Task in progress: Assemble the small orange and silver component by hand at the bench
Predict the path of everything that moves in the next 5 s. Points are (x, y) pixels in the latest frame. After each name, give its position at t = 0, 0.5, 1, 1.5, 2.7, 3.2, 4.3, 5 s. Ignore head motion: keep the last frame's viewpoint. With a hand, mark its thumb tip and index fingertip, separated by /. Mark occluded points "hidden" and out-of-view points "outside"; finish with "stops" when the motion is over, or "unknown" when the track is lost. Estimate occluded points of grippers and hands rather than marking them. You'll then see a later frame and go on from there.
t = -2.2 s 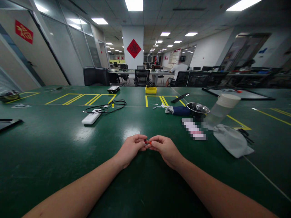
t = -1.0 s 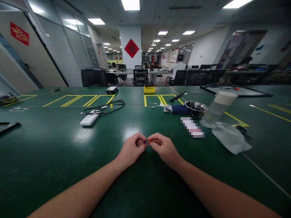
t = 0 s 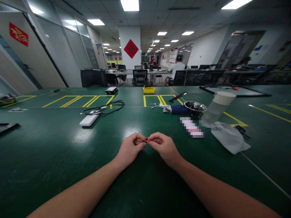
small orange and silver component: (148, 140) (147, 142) (147, 146) (147, 150) (145, 144) (147, 142) (156, 155) hidden
left hand: (146, 143)/(146, 141) (146, 144)/(147, 140) (145, 148)/(150, 141) (146, 155)/(153, 140) (147, 147)/(147, 143) (146, 144)/(146, 140) (158, 159)/(158, 152) (51, 154)/(56, 151)
right hand: (149, 143)/(149, 140) (149, 145)/(148, 139) (149, 149)/(145, 144) (148, 155)/(142, 149) (148, 148)/(146, 138) (151, 146)/(147, 139) (156, 138)/(154, 131) (153, 140)/(150, 138)

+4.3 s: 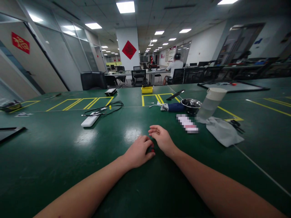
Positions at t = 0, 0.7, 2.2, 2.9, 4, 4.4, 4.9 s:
small orange and silver component: (152, 150) hidden hidden (146, 138) stops
left hand: (154, 154)/(155, 147) (57, 153)/(61, 150) (142, 147)/(143, 147) (145, 140)/(146, 138) (146, 141)/(146, 138) stops
right hand: (153, 134)/(150, 128) (150, 137)/(147, 135) (157, 140)/(156, 140) (148, 138)/(148, 135) (148, 140)/(146, 136) (149, 139)/(147, 136) (149, 138)/(147, 135)

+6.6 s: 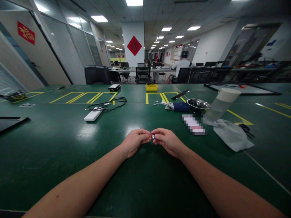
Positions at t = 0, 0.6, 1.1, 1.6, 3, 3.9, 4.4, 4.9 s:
right hand: (154, 137)/(152, 134) (154, 134)/(153, 132) (153, 137)/(152, 133) (156, 130)/(152, 132) (156, 130)/(153, 133) (155, 132)/(152, 134) (153, 140)/(152, 136) (154, 137)/(152, 133)

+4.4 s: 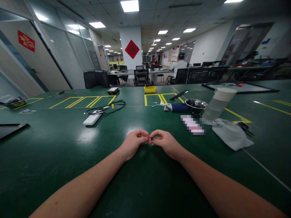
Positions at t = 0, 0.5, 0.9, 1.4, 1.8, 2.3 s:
right hand: (152, 142)/(150, 138) (153, 139)/(151, 135) (153, 137)/(153, 135) (152, 138)/(153, 137) (152, 136)/(153, 136) (157, 129)/(152, 136)

